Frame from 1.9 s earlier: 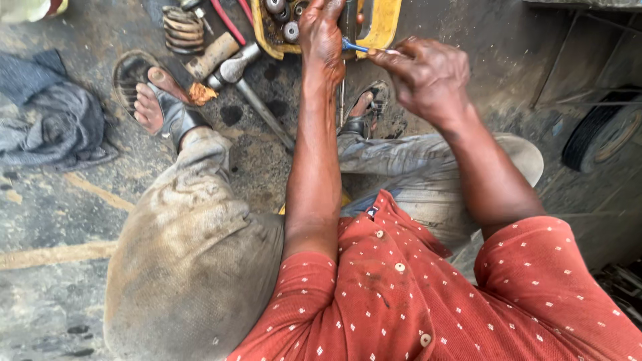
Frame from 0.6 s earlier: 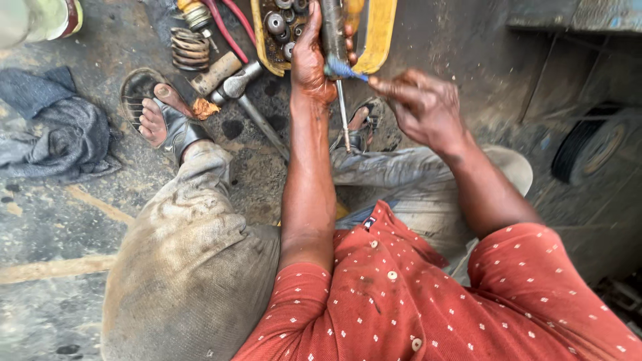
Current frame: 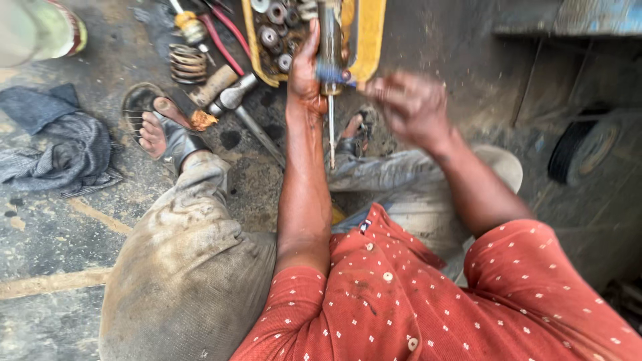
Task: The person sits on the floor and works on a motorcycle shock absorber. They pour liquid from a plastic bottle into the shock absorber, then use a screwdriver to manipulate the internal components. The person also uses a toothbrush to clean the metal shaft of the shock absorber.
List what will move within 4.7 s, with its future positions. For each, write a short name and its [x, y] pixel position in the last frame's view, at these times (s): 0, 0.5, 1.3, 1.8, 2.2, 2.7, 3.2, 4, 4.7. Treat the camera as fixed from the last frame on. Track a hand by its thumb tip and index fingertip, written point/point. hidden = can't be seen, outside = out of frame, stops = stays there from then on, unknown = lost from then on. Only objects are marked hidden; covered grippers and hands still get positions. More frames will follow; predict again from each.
metal shock absorber body with rod: [330, 50] [341, 61] [339, 52] [345, 58] [340, 53] [340, 54] [347, 57] [328, 44] [338, 51]
blue toothbrush: [351, 82] [363, 52] [366, 69] [376, 40] [359, 86] [375, 51] [382, 37] [374, 54] [381, 77]
left hand: [315, 27]/[336, 25] [324, 38]/[339, 29] [324, 31]/[343, 34] [329, 40]/[344, 29] [314, 26]/[342, 23] [321, 32]/[340, 24] [328, 36]/[351, 40] [302, 23]/[336, 14] [325, 29]/[341, 22]
right hand: [380, 80]/[366, 70] [379, 72]/[382, 66] [383, 71]/[387, 60] [397, 71]/[395, 61] [379, 83]/[391, 81] [388, 66]/[390, 55] [393, 79]/[394, 69] [391, 64]/[394, 52] [388, 79]/[391, 72]

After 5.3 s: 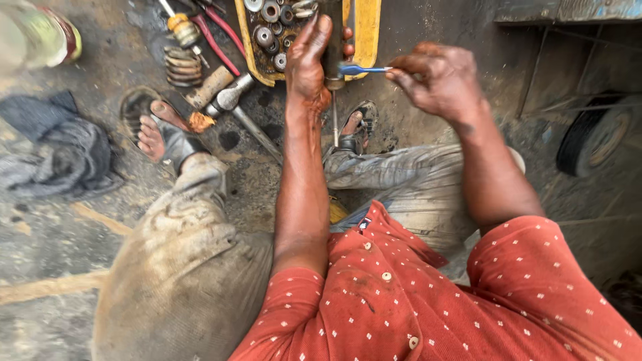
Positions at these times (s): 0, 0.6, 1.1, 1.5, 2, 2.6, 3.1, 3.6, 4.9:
metal shock absorber body with rod: [333, 42] [338, 51] [337, 51] [337, 53] [305, 41] [297, 48] [341, 57] [356, 51] [349, 57]
blue toothbrush: [373, 69] [372, 65] [373, 45] [372, 85] [373, 59] [358, 52] [372, 30] stops
left hand: [320, 23]/[333, 10] [313, 25]/[343, 13] [311, 24]/[342, 26] [313, 25]/[346, 20] [286, 20]/[307, 20] [270, 32]/[298, 23] [324, 36]/[323, 13] [370, 47]/[341, 10] [362, 56]/[330, 9]
right hand: [382, 73]/[384, 65] [384, 66]/[386, 58] [386, 57]/[390, 48] [387, 79]/[387, 70] [389, 65]/[382, 52] [373, 69]/[369, 60] [390, 44]/[385, 28] [393, 40]/[390, 27] [391, 38]/[392, 30]

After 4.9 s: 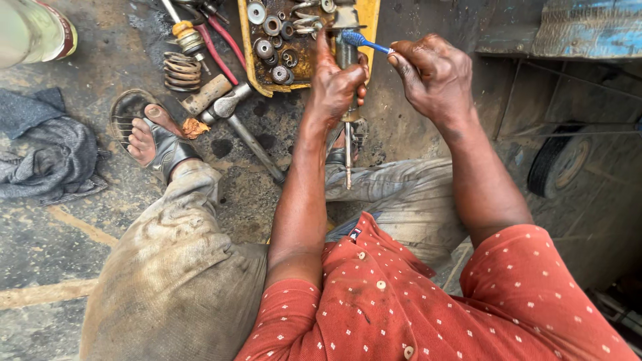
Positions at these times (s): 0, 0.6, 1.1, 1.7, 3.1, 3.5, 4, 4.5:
metal shock absorber body with rod: [348, 68] [351, 65] [360, 72] [352, 73] [315, 59] [309, 55] [333, 70] [345, 63]
blue toothbrush: [375, 46] [400, 44] [371, 46] [375, 50] [357, 60] [364, 38] [345, 55] [352, 56]
left hand: [361, 69]/[332, 21] [366, 69]/[351, 25] [377, 74]/[374, 43] [382, 80]/[380, 36] [280, 30]/[317, 32] [275, 31]/[307, 30] [309, 43]/[341, 38] [368, 65]/[346, 45]
right hand: [392, 53]/[394, 46] [411, 55]/[416, 46] [392, 54]/[394, 44] [398, 60]/[403, 52] [362, 77]/[362, 64] [383, 63]/[373, 41] [373, 78]/[364, 63] [381, 73]/[374, 59]

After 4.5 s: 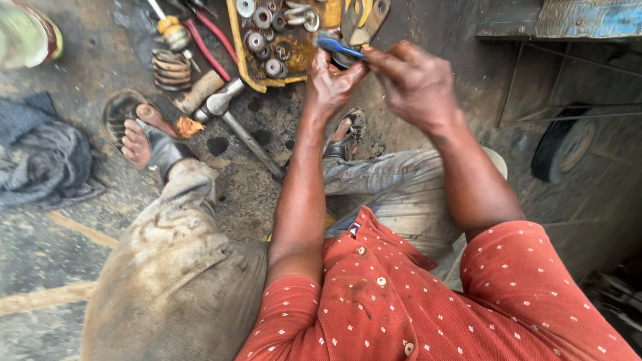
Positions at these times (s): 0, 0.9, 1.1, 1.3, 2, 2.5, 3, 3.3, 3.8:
metal shock absorber body with rod: [346, 60] [340, 63] [355, 65] [347, 79] [351, 90] [346, 86] [353, 85] [355, 77] [350, 78]
blue toothbrush: [353, 53] [345, 51] [346, 53] [362, 58] [383, 43] [377, 47] [374, 12] [396, 72] [374, 63]
left hand: [369, 62]/[347, 42] [355, 56]/[348, 46] [362, 60]/[360, 50] [348, 50]/[338, 28] [360, 62]/[360, 31] [354, 52]/[342, 17] [363, 62]/[350, 23] [377, 91]/[378, 57] [369, 95]/[375, 58]
right hand: [383, 70]/[376, 56] [363, 86]/[355, 68] [361, 88]/[354, 70] [372, 85]/[369, 59] [393, 55]/[393, 40] [389, 56]/[387, 41] [393, 49]/[390, 34] [407, 81]/[402, 68] [397, 75]/[397, 65]

